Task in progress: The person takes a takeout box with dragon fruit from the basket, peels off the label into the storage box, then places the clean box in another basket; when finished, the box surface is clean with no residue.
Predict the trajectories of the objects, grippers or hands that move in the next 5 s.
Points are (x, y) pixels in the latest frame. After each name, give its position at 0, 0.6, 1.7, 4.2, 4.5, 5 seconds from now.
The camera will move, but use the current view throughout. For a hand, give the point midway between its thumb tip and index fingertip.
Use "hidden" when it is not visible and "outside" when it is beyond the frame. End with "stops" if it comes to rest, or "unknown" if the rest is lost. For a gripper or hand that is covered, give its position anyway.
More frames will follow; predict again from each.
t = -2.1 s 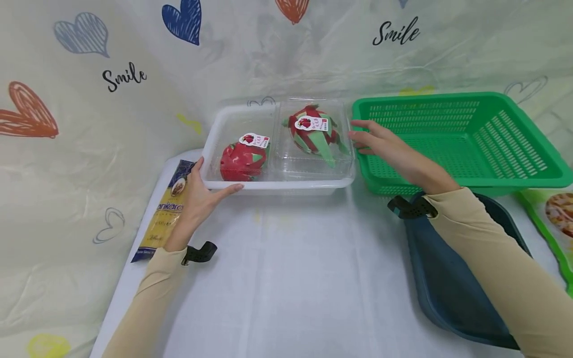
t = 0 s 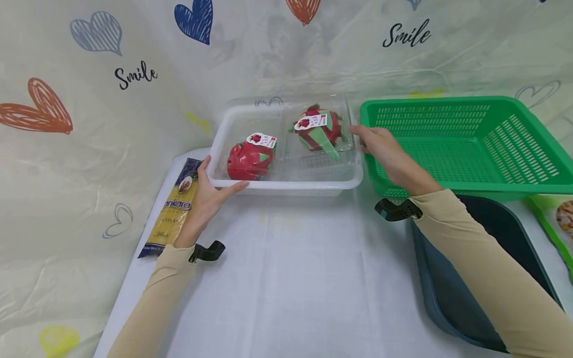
clear plastic box with dragon fruit: (318, 134) (317, 133) (314, 133) hidden (342, 203) (332, 209)
white and red dragon fruit label: (311, 121) (308, 119) (305, 114) hidden (334, 183) (327, 188)
right hand: (359, 126) (355, 119) (345, 114) unknown

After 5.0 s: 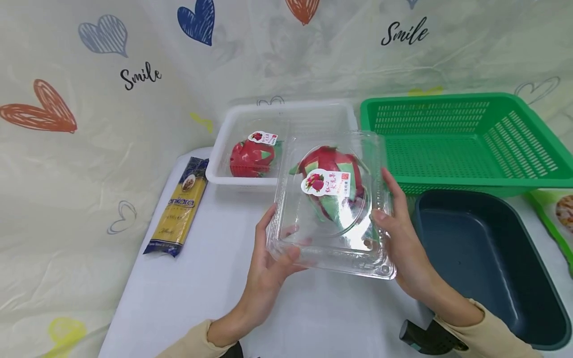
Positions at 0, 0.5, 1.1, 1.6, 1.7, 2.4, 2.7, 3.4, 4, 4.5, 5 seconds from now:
clear plastic box with dragon fruit: (331, 204) (325, 208) (331, 235) (325, 241) (325, 240) (316, 235) (315, 233) (315, 233) (314, 229) stops
white and red dragon fruit label: (326, 183) (320, 187) (324, 226) (322, 230) (322, 228) (316, 222) (315, 220) (314, 220) (313, 218) stops
left hand: (294, 224) (282, 219) (273, 218) (276, 208) (277, 207) (280, 196) (281, 194) (282, 195) (281, 191) (265, 207) (295, 221)
right hand: (387, 189) (399, 186) (395, 197) (383, 215) (383, 217) (373, 228) (373, 226) (375, 225) (376, 221) (390, 211) (366, 208)

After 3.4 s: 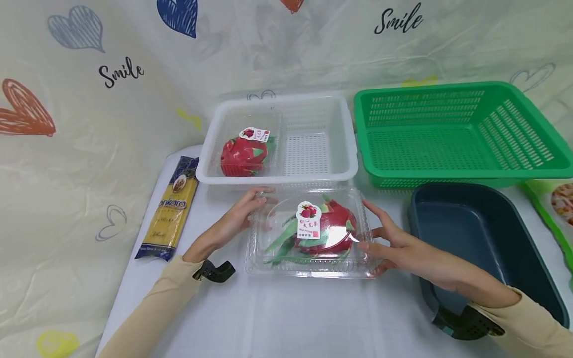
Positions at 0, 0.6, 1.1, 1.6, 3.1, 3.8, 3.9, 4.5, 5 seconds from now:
left hand: (276, 194) (274, 190) (258, 207) (289, 221) (294, 219) stops
right hand: (371, 223) (372, 218) (386, 208) (362, 207) (309, 202) (308, 200) (308, 200) (311, 202) (313, 207)

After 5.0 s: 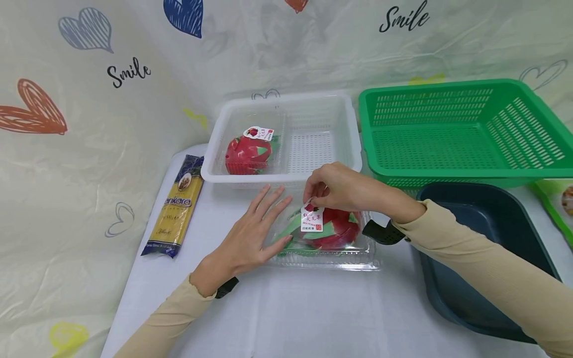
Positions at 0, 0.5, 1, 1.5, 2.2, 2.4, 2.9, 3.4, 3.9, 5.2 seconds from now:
white and red dragon fruit label: (312, 217) (312, 218) (313, 219) (354, 223) (460, 256) (449, 257) (441, 259) stops
right hand: (316, 205) (317, 209) (324, 210) (387, 214) (474, 244) (464, 250) (448, 250) (445, 249) (449, 241) (383, 219)

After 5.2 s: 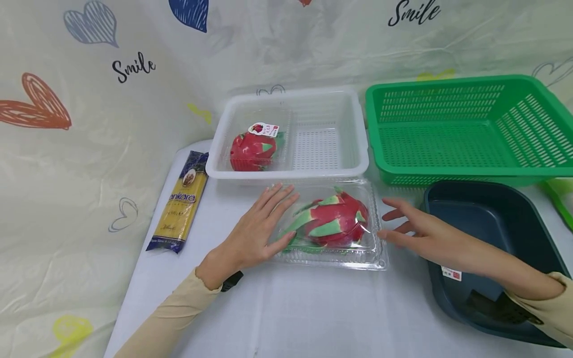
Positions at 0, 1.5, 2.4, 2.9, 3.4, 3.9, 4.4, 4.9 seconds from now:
clear plastic box with dragon fruit: (323, 224) (324, 225) (323, 224) (329, 229) (340, 235) (346, 238) (354, 250) (347, 239)
left hand: (303, 215) (281, 208) (278, 204) (281, 209) (281, 208) (288, 212) (299, 227) (297, 220)
right hand: (390, 217) (381, 218) (379, 217) (387, 224) (412, 223) (422, 211) (421, 209) (422, 184)

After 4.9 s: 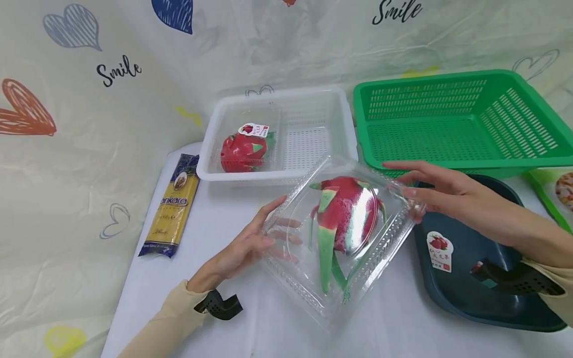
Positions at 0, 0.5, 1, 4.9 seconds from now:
clear plastic box with dragon fruit: (338, 236) (340, 234) (357, 206) hidden
left hand: (289, 218) (285, 215) (299, 204) (392, 148)
right hand: (409, 179) (430, 190) (429, 192) unknown

